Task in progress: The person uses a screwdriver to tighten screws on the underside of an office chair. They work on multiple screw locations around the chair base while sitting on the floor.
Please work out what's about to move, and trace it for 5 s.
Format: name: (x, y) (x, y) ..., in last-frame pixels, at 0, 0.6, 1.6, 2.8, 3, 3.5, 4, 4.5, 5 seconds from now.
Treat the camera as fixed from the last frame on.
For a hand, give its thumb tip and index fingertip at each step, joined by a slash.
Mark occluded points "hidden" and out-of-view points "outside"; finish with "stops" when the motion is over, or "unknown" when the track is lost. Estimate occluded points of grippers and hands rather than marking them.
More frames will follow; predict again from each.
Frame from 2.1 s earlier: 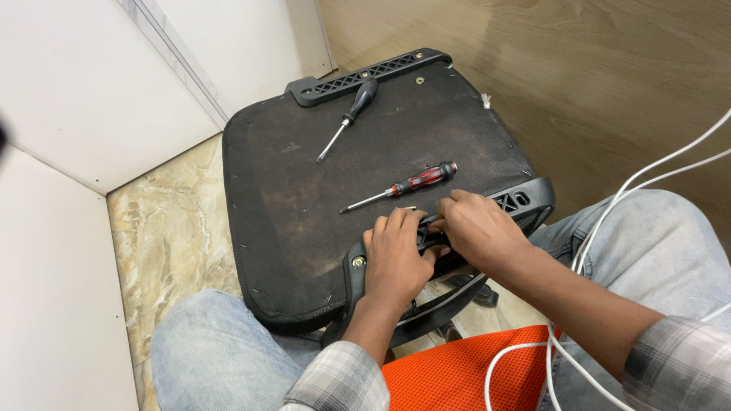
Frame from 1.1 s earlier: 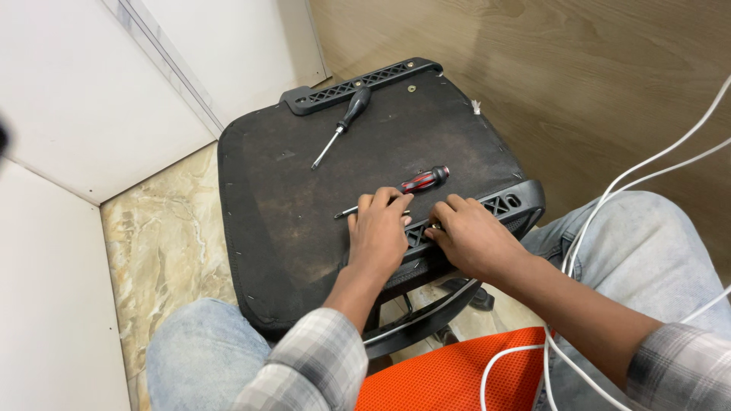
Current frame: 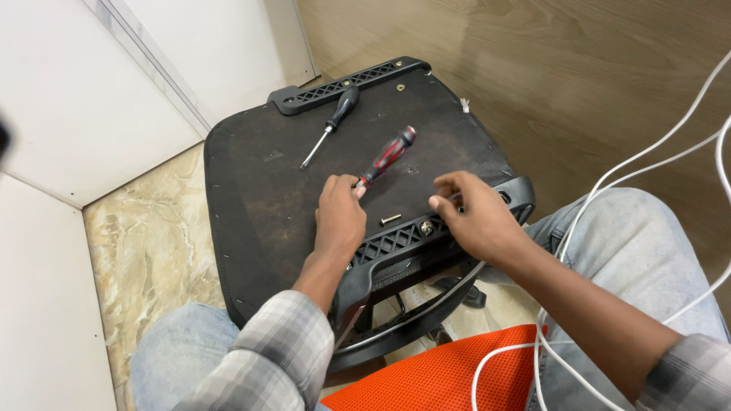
red and black screwdriver: (371, 174) (480, 164) (449, 182) (432, 173) (424, 177) (424, 173) (414, 186) (432, 175) (417, 171)
left hand: (357, 186)/(360, 184) (427, 233)/(426, 220) (432, 229)/(422, 224) (432, 230)/(421, 228) stops
right hand: (430, 200)/(440, 179) (481, 124)/(517, 84) (436, 161)/(466, 114) (413, 170)/(411, 97) (422, 165)/(404, 106) (403, 171)/(394, 98) (395, 183)/(378, 117) (415, 167)/(414, 92) (397, 165)/(382, 92)

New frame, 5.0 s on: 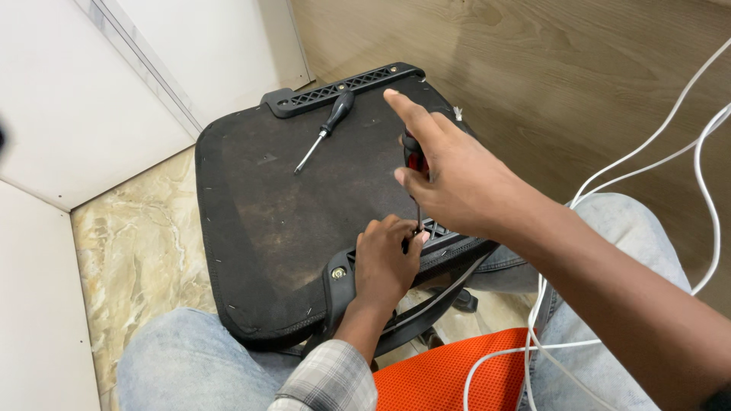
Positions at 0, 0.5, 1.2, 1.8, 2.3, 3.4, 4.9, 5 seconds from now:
red and black screwdriver: (416, 174) (414, 165) (419, 179) (420, 180) (430, 178) stops
left hand: (426, 235)/(417, 233) (437, 195)/(414, 169) (449, 166)/(446, 170) (453, 168)/(451, 165) (453, 174)/(451, 177) (457, 168)/(449, 166) (446, 173)/(436, 176) (449, 176)/(437, 175)
right hand: (396, 168)/(382, 96) (392, 164)/(391, 101) (405, 182)/(398, 146) (427, 181)/(399, 145) (427, 186)/(413, 150) (415, 192)/(398, 148) (424, 194)/(405, 154) (417, 194)/(405, 154)

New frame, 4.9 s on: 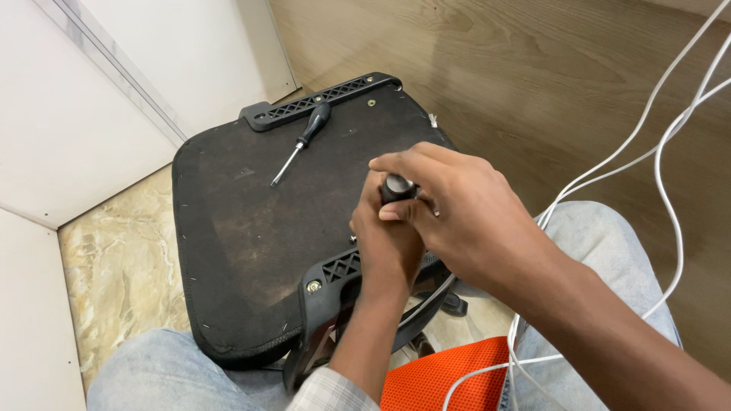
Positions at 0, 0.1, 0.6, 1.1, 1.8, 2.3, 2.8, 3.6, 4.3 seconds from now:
left hand: (418, 184)/(409, 187) (420, 187)/(409, 186) (425, 180)/(415, 173) (422, 172)/(411, 173) (422, 182)/(414, 191) (424, 180)/(419, 192) (422, 171)/(424, 181) stops
right hand: (391, 208)/(372, 169) (384, 209)/(373, 167) (374, 214)/(369, 177) (383, 206)/(363, 158) (388, 203)/(381, 158) (383, 201)/(388, 157) (388, 205)/(371, 162) (380, 206)/(390, 168) (410, 198)/(365, 167)

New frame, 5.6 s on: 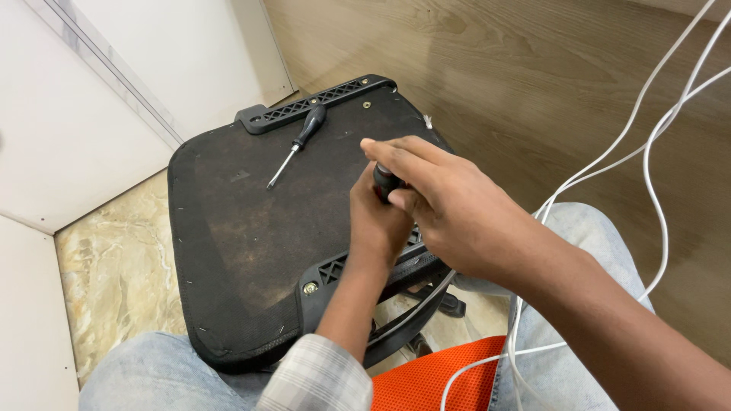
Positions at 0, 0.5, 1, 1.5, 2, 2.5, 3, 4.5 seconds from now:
left hand: (419, 170)/(411, 166) (420, 182)/(422, 187) (418, 185)/(417, 191) (416, 187)/(410, 187) (421, 188)/(420, 188) (416, 186)/(408, 188) (422, 177)/(423, 191) (414, 186)/(402, 188)
right hand: (391, 191)/(365, 146) (392, 206)/(351, 173) (386, 202)/(356, 172) (380, 206)/(364, 173) (391, 203)/(393, 172) (371, 205)/(360, 166) (380, 208)/(347, 172) (391, 208)/(379, 174)

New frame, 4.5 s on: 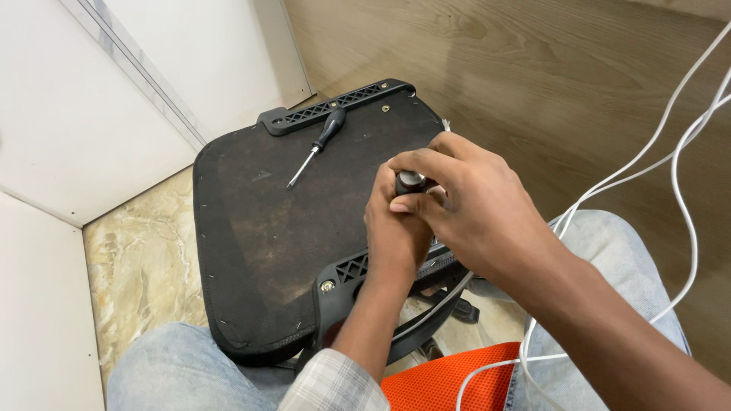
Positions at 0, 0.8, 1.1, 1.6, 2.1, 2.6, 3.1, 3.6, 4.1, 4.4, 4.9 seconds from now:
red and black screwdriver: (410, 192) (401, 204) (395, 211) (401, 203) (413, 201) (416, 200) (420, 201) (408, 196) (404, 194) (398, 197) (387, 203)
left hand: (433, 185)/(422, 187) (424, 188)/(416, 187) (409, 185)/(425, 187) (396, 185)/(420, 192) (439, 190)/(425, 189) (427, 210)/(416, 182) (426, 216)/(415, 186) (416, 211)/(406, 188) (409, 212)/(398, 183) (406, 214)/(397, 189) (404, 219)/(395, 197)
right hand: (413, 205)/(400, 172) (401, 215)/(378, 178) (400, 218)/(360, 187) (404, 213)/(383, 180) (405, 204)/(385, 162) (422, 195)/(397, 155) (417, 206)/(397, 159) (417, 205)/(388, 144) (411, 196)/(380, 153) (404, 201)/(376, 151) (393, 200)/(363, 162)

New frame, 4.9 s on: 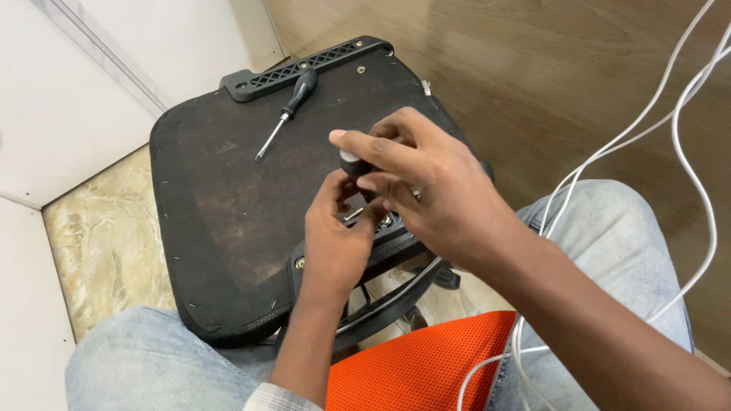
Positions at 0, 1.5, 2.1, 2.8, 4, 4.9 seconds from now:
red and black screwdriver: (362, 180) (395, 167) (462, 115) (522, 175) (513, 177) (520, 202)
black office chair seat with armrests: (312, 191) (312, 191) (320, 194) (329, 183) (347, 174) (371, 177)
left hand: (383, 197)/(372, 173) (406, 259)/(376, 201) (404, 258)/(368, 206) (410, 268)/(374, 215) (402, 264)/(368, 213) (366, 279)/(356, 215)
right hand: (368, 177)/(330, 134) (388, 166)/(372, 101) (480, 108)/(496, 47) (463, 150)/(477, 134) (455, 154)/(457, 142) (453, 166)/(476, 181)

